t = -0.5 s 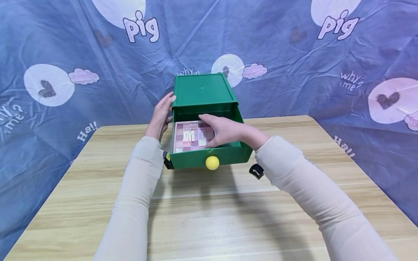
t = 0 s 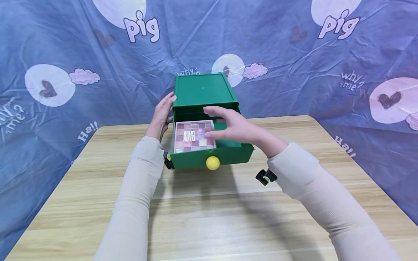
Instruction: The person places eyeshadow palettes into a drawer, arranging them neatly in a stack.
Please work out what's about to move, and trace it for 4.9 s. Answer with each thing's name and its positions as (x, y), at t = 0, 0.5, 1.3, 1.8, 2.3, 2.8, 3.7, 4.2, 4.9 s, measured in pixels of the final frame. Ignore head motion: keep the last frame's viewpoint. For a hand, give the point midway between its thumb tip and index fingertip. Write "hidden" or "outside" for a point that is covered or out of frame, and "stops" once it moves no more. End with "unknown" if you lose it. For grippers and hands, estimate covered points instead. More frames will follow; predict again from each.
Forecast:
pink checkered eyeshadow palette: (195, 136) (195, 136) (195, 136) (195, 136) (195, 136) (195, 132) (194, 114) hidden hidden
green plastic drawer with yellow knob: (211, 146) (211, 146) (211, 146) (211, 146) (212, 147) (212, 142) (209, 124) (207, 117) (206, 114)
right hand: (207, 122) (226, 136) (234, 170) (219, 176) (213, 168) (213, 162) (210, 135) (210, 127) (206, 120)

